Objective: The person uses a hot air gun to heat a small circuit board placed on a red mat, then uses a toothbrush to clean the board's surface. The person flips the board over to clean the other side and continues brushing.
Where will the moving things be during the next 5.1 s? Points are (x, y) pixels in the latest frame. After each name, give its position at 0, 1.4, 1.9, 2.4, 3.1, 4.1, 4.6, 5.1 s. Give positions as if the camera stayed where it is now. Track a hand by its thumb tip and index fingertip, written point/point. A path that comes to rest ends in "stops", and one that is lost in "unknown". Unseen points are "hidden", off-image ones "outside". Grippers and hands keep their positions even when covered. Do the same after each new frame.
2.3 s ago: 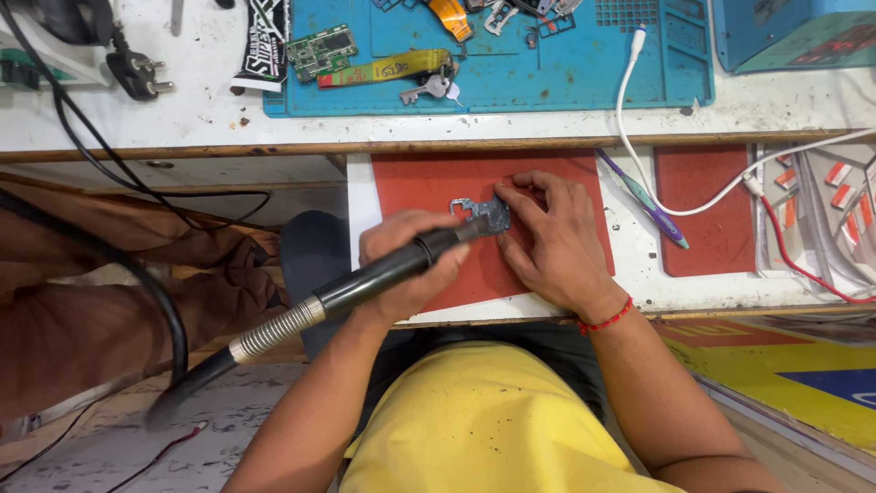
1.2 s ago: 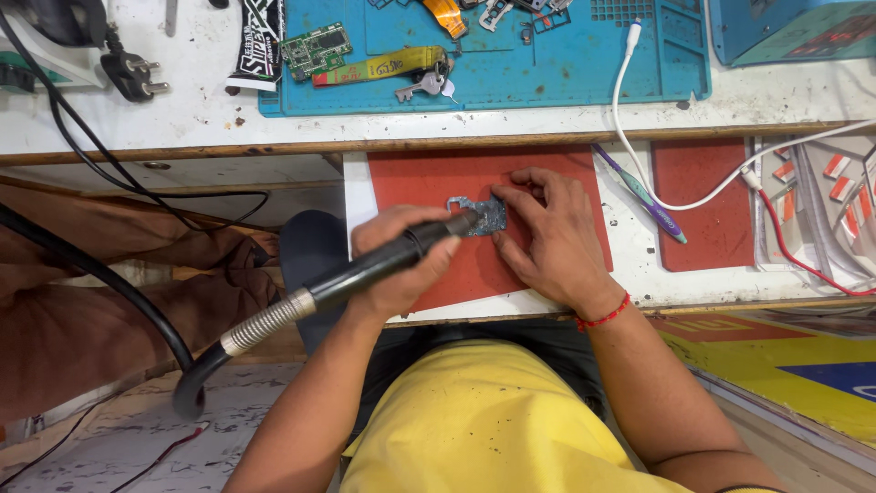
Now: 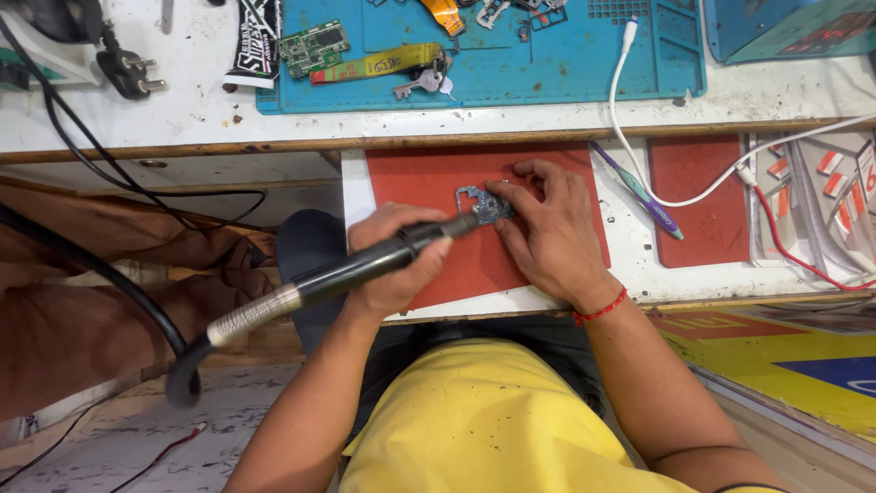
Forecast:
black hot air gun: (364, 266) (380, 266) (385, 264) (382, 255) (368, 259) (191, 179) outside (67, 57)
blue circuit board: (489, 205) (488, 204) (484, 203) (480, 215) (482, 221) (477, 228) stops
left hand: (448, 242)/(441, 218) (460, 246)/(450, 217) (462, 250)/(451, 220) (455, 228)/(440, 203) (447, 235)/(435, 205) (162, 243)/(179, 210) (14, 40)/(79, 19) (464, 236)/(436, 200)
right hand: (501, 224)/(492, 184) (504, 220)/(499, 175) (502, 222)/(496, 177) (498, 231)/(493, 184) (497, 235)/(496, 187) (554, 236)/(588, 177) (553, 252)/(576, 210) (616, 229)/(646, 190)

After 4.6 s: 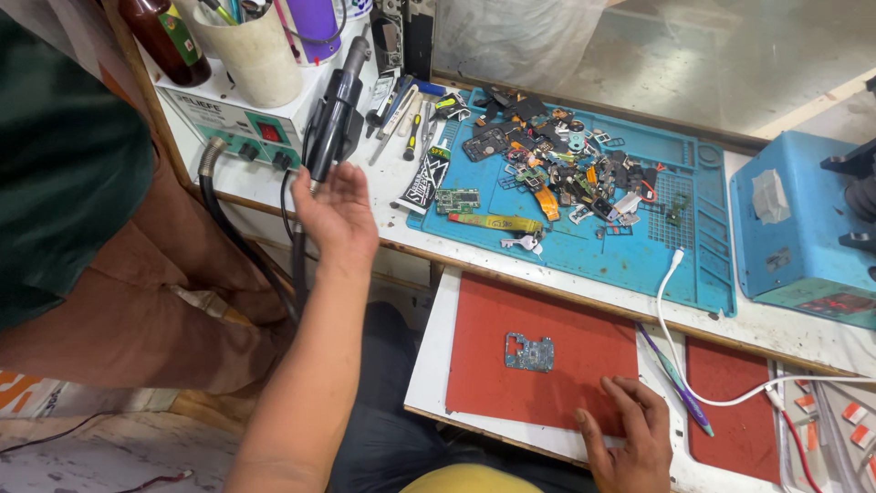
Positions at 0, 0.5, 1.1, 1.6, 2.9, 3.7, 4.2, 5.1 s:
black hot air gun: (333, 116) (346, 184) stops
blue circuit board: (530, 353) (530, 353) (535, 371) (532, 370) (532, 359) (531, 360) (538, 359) (539, 363)
purple and green toothbrush: (676, 379) (676, 379) (661, 382) (560, 365) (575, 391) (563, 381) (582, 375) (583, 379)
left hand: (297, 162)/(331, 160) (515, 370)/(501, 335) (524, 397)/(513, 359) (516, 395)/(512, 355) (515, 394)/(504, 349) (511, 396)/(510, 371) (525, 391)/(512, 371) (521, 392)/(514, 354)
right hand: (581, 413)/(607, 381) (639, 409)/(666, 383) (688, 436)/(693, 417) (593, 443)/(578, 391) (561, 436)/(549, 391) (572, 431)/(554, 381) (586, 443)/(563, 392) (566, 431)/(555, 383)

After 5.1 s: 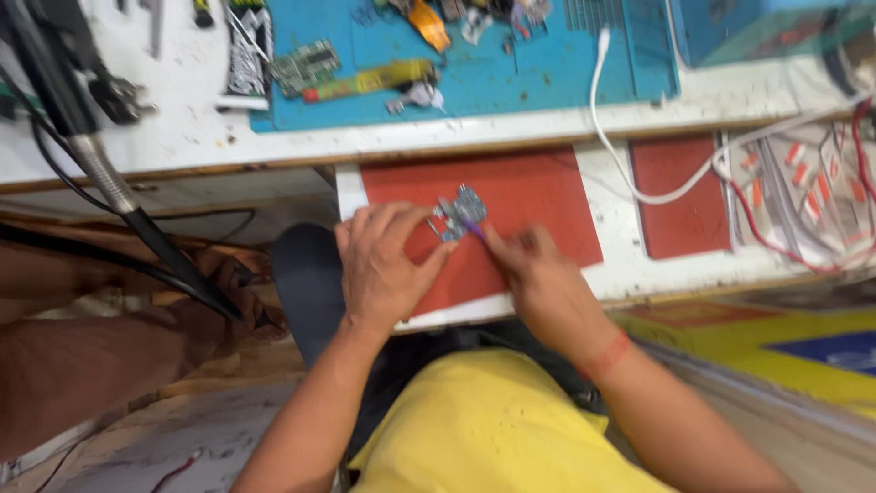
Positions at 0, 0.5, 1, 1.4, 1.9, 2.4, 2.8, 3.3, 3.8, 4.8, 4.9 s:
purple and green toothbrush: (485, 237) (494, 236) (503, 214) (499, 220) (499, 223) (494, 249) (496, 234) (481, 236) (492, 235) (506, 224) (569, 210)
right hand: (509, 269)/(485, 227) (528, 278)/(499, 236) (531, 246)/(507, 209) (525, 245)/(504, 214) (532, 262)/(500, 225) (532, 275)/(503, 235) (522, 270)/(497, 234) (531, 264)/(492, 220) (519, 263)/(490, 221) (534, 261)/(514, 224) (573, 233)/(567, 195)

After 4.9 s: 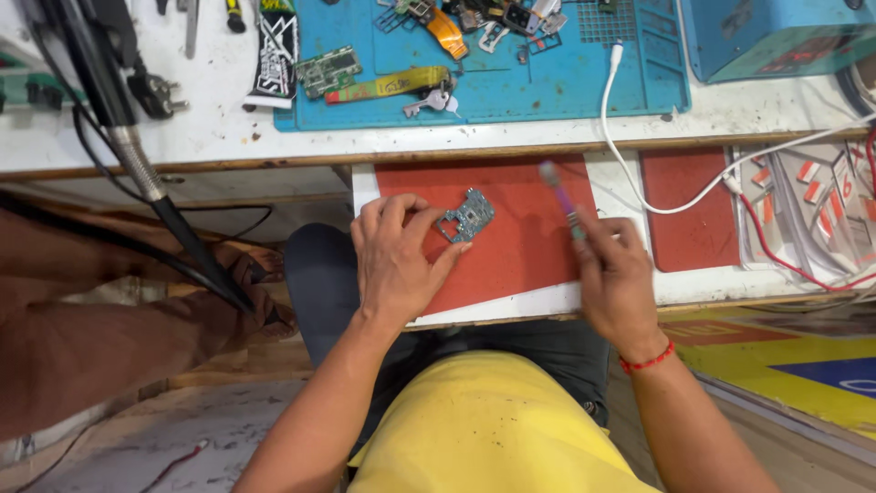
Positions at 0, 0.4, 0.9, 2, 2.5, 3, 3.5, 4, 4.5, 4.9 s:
blue circuit board: (467, 218) (498, 87) (494, 57) stops
green circuit board: (330, 71) (330, 71) hidden (465, 210) (472, 220) (467, 219) (469, 219) (471, 227) stops
purple and green toothbrush: (574, 222) (567, 227) (575, 216) (506, 239) (486, 250) (502, 226) (500, 226) (513, 220) (496, 241) (491, 227)
left hand: (461, 250)/(441, 217) (496, 89)/(481, 82) (365, 52)/(355, 22) (480, 242)/(449, 178) (478, 247)/(443, 167) (471, 249)/(453, 190) (470, 248)/(456, 203) (467, 258)/(456, 212) stops
right hand: (578, 244)/(571, 208) (576, 250)/(573, 212) (583, 245)/(580, 203) (539, 279)/(509, 235) (536, 273)/(495, 232) (540, 266)/(505, 226) (531, 260)/(500, 225) (538, 261)/(511, 222) (532, 278)/(500, 241) (530, 274)/(493, 235)

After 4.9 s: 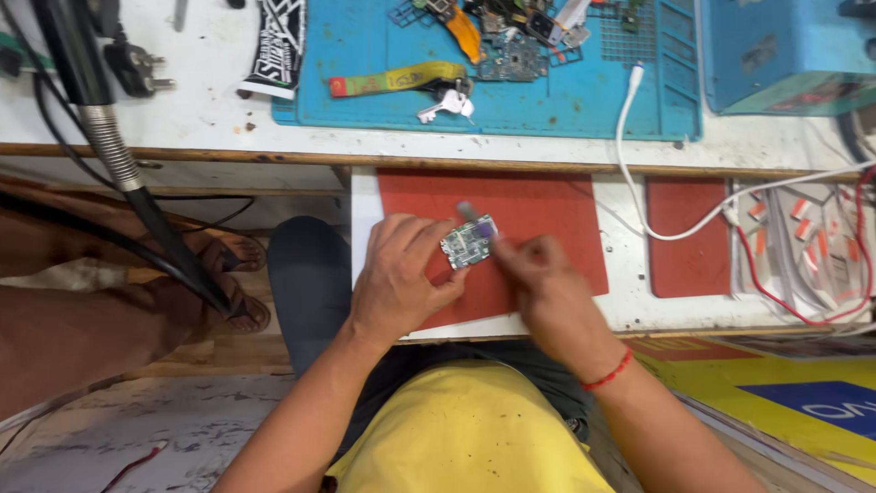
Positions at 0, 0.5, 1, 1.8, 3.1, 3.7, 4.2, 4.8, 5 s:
purple and green toothbrush: (494, 240) (490, 269) (508, 267) (498, 255) (507, 257) (512, 237) (495, 253) (517, 226) (505, 244)
right hand: (529, 292)/(495, 250) (533, 301)/(503, 260) (540, 302)/(513, 256) (531, 301)/(498, 260) (546, 300)/(518, 253) (538, 285)/(514, 238) (526, 294)/(497, 249) (536, 276)/(511, 229) (535, 287)/(510, 241)

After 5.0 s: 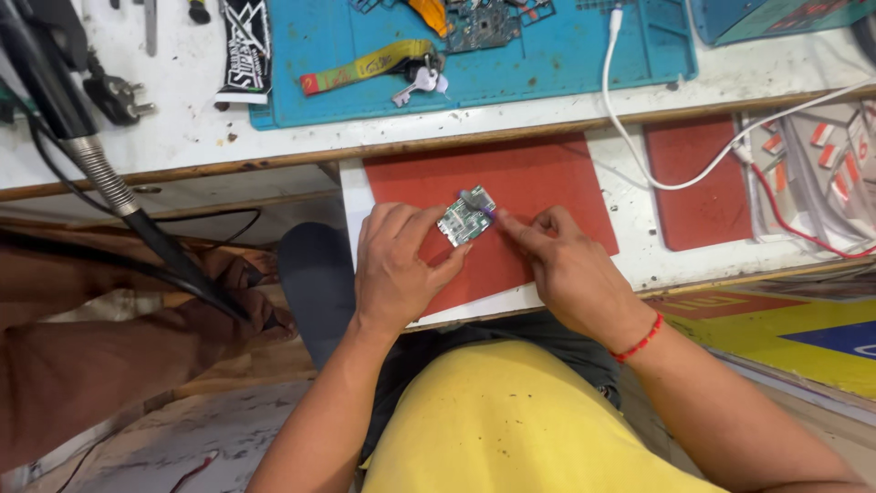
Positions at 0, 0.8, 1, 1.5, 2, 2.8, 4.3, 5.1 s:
purple and green toothbrush: (497, 219) (483, 254) (486, 236) (474, 240) (482, 248) (499, 214) (489, 225) (485, 234)
right hand: (533, 259)/(501, 215) (531, 276)/(493, 239) (529, 269)/(492, 230) (544, 276)/(486, 231) (536, 272)/(494, 227) (537, 250)/(501, 210) (531, 254)/(499, 214) (525, 261)/(494, 220)

